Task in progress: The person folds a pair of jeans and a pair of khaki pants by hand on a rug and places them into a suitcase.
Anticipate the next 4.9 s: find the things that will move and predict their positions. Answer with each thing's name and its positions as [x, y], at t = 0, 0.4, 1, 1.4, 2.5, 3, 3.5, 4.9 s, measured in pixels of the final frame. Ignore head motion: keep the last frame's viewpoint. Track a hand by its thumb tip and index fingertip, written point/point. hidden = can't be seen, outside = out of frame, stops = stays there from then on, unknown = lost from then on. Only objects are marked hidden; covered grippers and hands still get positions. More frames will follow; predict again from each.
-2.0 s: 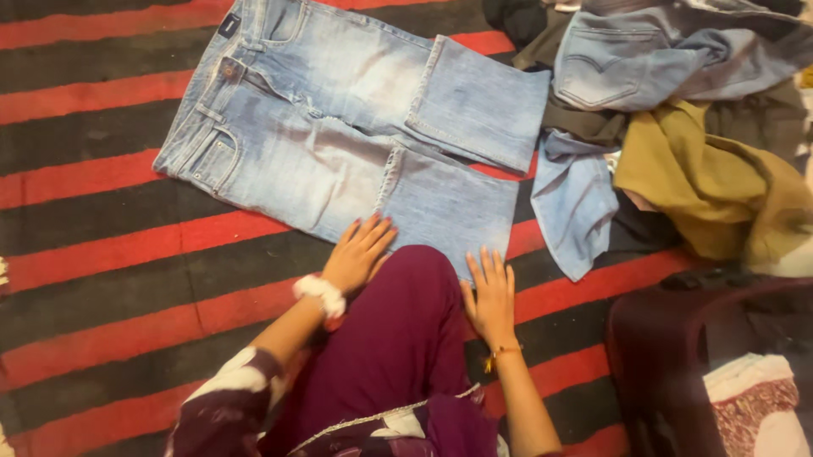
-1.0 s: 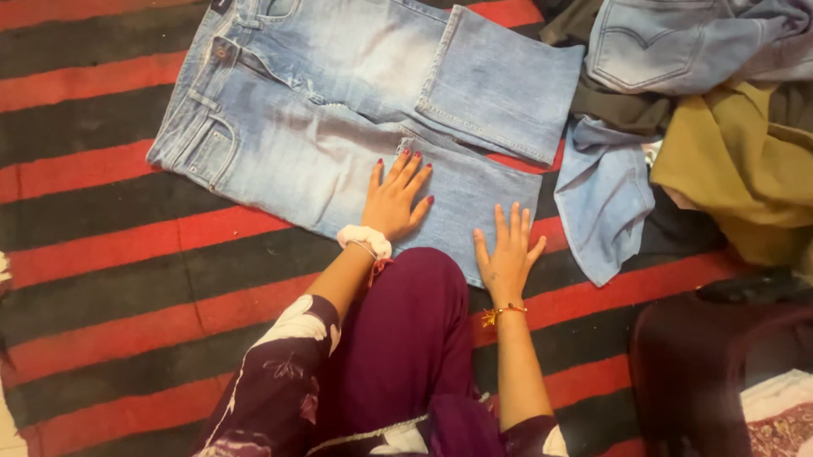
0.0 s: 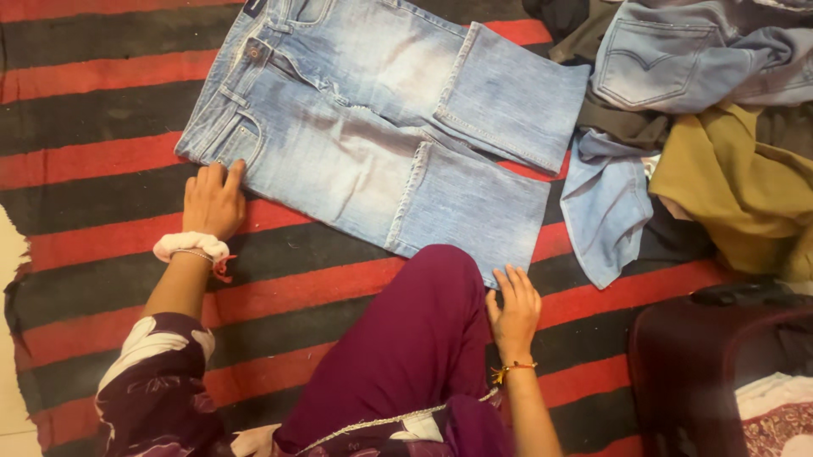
light blue faded jeans: [381, 129] [376, 127] [384, 125] [398, 109] [410, 111] [440, 131] [457, 132] [434, 174]
left hand: [240, 191]/[242, 163] [236, 172]/[246, 156] [225, 129]/[226, 130] [243, 99]/[240, 104] unknown
right hand: [492, 290]/[498, 270] [499, 278]/[487, 258] [545, 259]/[539, 250] [573, 237]/[564, 220] [580, 105]/[580, 93] [627, 159]/[634, 148] [685, 190]/[690, 180] [561, 258]/[587, 262]

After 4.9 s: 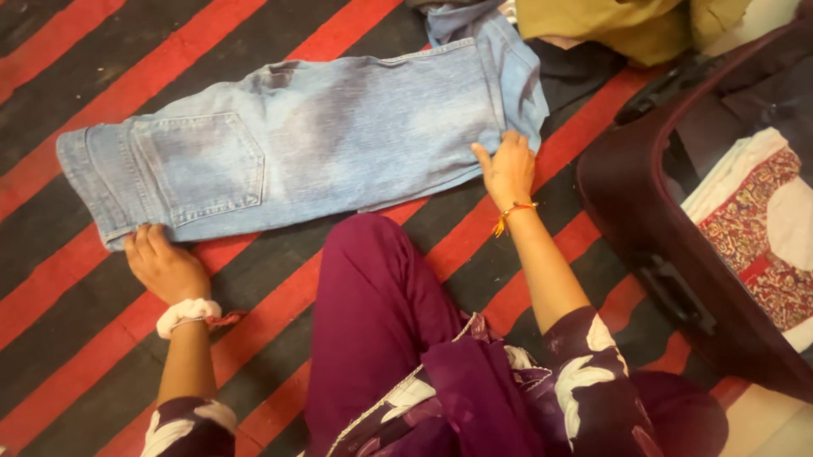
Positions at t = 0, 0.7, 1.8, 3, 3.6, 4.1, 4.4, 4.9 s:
light blue faded jeans: [299, 140] [307, 132] [311, 153] [311, 138] [311, 138] [297, 144] [298, 165] [233, 172]
left hand: [167, 246]/[163, 230] [219, 128]/[206, 96] [271, 51]/[267, 54] [203, 134]/[156, 108] [268, 194]/[229, 169] [366, 150]/[338, 109] [351, 138]/[340, 106] [287, 156]/[303, 129]
right hand: [476, 148]/[503, 138] [413, 105]/[413, 63] [441, 96]/[453, 51] [461, 120]/[472, 75] [472, 142]/[492, 98] [494, 146]/[500, 138] [510, 172]/[509, 141] [314, 173]/[322, 131]

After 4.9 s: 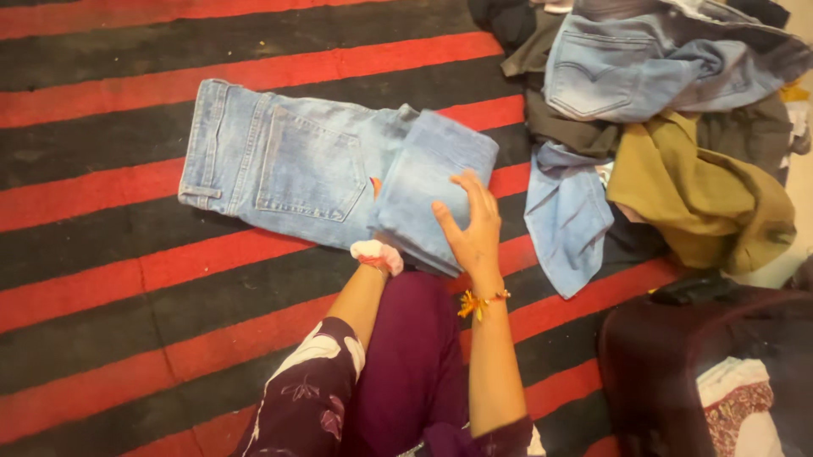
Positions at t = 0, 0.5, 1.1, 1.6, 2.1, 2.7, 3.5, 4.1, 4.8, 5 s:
light blue faded jeans: [343, 171] [345, 170] [351, 159] [346, 174] [323, 168] [314, 154] [301, 142] [306, 132] [317, 136] [317, 136]
left hand: [395, 184]/[411, 168] [409, 196]/[398, 168] [395, 199]/[384, 173] [411, 183]/[403, 152] [347, 181]/[368, 163] [245, 217]/[261, 203] [236, 179]/[209, 174] [292, 217]/[280, 211] [282, 141]/[258, 109] [307, 137]/[282, 97]
right hand: [431, 214]/[450, 185] [415, 233]/[438, 191] [411, 233]/[434, 189] [451, 217]/[488, 203] [418, 174]/[410, 151] [344, 210]/[358, 173] [337, 211]/[343, 179] [315, 221]/[314, 202] [330, 171]/[346, 137] [309, 189]/[329, 144]

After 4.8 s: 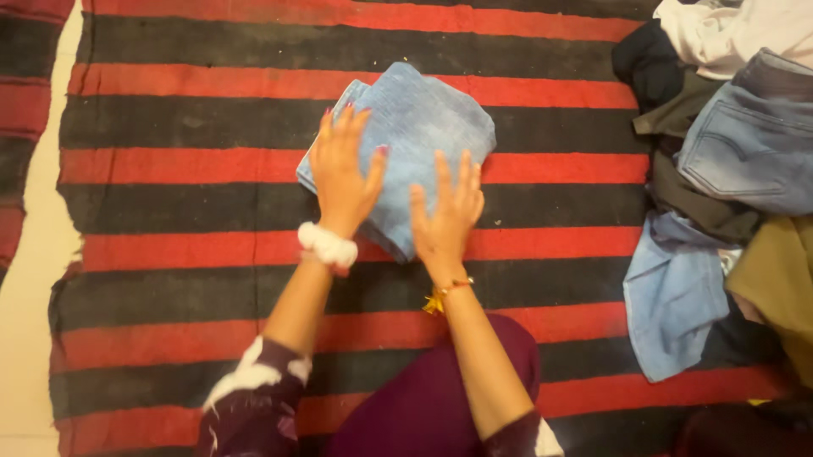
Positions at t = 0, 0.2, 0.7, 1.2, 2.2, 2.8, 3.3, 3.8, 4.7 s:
light blue faded jeans: [400, 152] [400, 152] [400, 152] [404, 164] outside outside outside outside outside
left hand: [370, 159]/[356, 127] [393, 158]/[378, 118] [420, 126]/[408, 83] [415, 140]/[395, 107] [505, 445]/[541, 441] outside outside outside outside
right hand: [408, 196]/[430, 165] [384, 207]/[411, 168] [393, 200]/[424, 165] [434, 189]/[447, 170] outside outside outside outside outside

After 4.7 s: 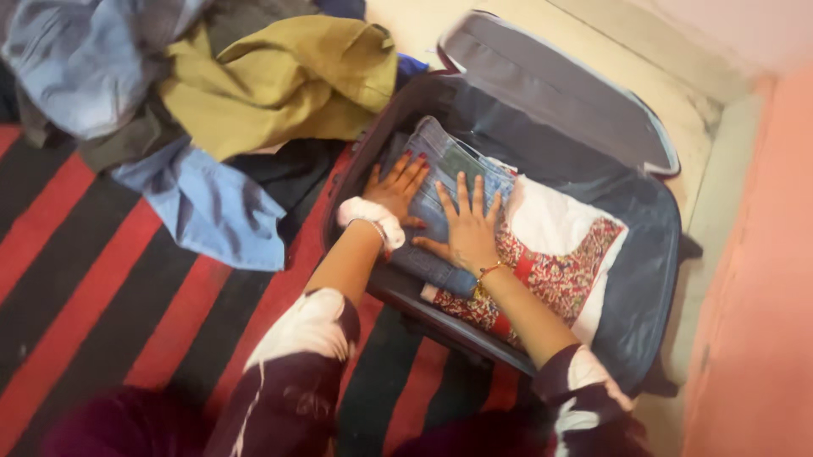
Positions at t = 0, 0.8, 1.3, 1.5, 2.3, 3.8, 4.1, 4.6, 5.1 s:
light blue faded jeans: [445, 203] [428, 197] stops
khaki pants: [280, 83] [280, 83] [280, 83] [284, 93] [195, 229] [229, 231] [227, 224] [226, 222] [199, 234]
left hand: [421, 226]/[425, 167] [400, 267]/[398, 240] [405, 148]/[403, 141] [343, 73]/[344, 42] outside/[13, 336] [152, 352]/[156, 352] [187, 362]/[177, 351] [167, 371]/[160, 356] [76, 405]/[4, 406]
right hand: [414, 243]/[440, 181] [425, 250]/[447, 203] [409, 251]/[446, 198] [407, 252]/[446, 197] [420, 239]/[440, 202] [234, 365]/[236, 327] [236, 356]/[243, 325] [246, 382]/[255, 356] [234, 385]/[245, 371]

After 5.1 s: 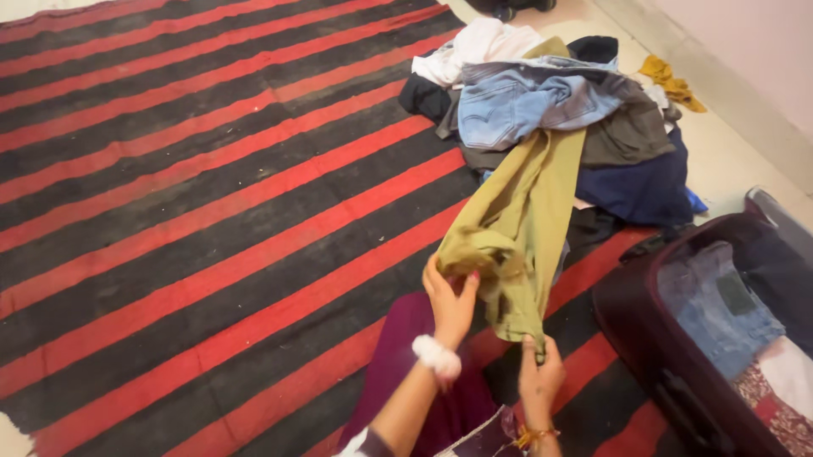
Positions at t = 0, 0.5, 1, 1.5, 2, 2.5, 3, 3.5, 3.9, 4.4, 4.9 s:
khaki pants: [511, 235] [480, 220] [438, 220] [474, 277] [517, 339] [461, 331] [442, 330] [533, 296] [489, 300] stops
left hand: [474, 281]/[443, 257] [436, 318]/[444, 284] [376, 326]/[392, 309] [343, 351]/[357, 347] [351, 408]/[335, 394] [397, 413]/[401, 404] [381, 391]/[367, 379] [378, 267]/[387, 252] [489, 315]/[490, 310] [524, 336]/[503, 318] [501, 325]/[511, 314]
right hand: [524, 339]/[527, 337] [452, 289]/[456, 269] [429, 235]/[437, 199] [531, 287]/[587, 252] [596, 369]/[674, 344] [547, 376]/[558, 355] [513, 372]/[502, 343] [709, 368]/[689, 372] [530, 394]/[537, 411] [524, 389]/[534, 405] [524, 388]/[532, 405]

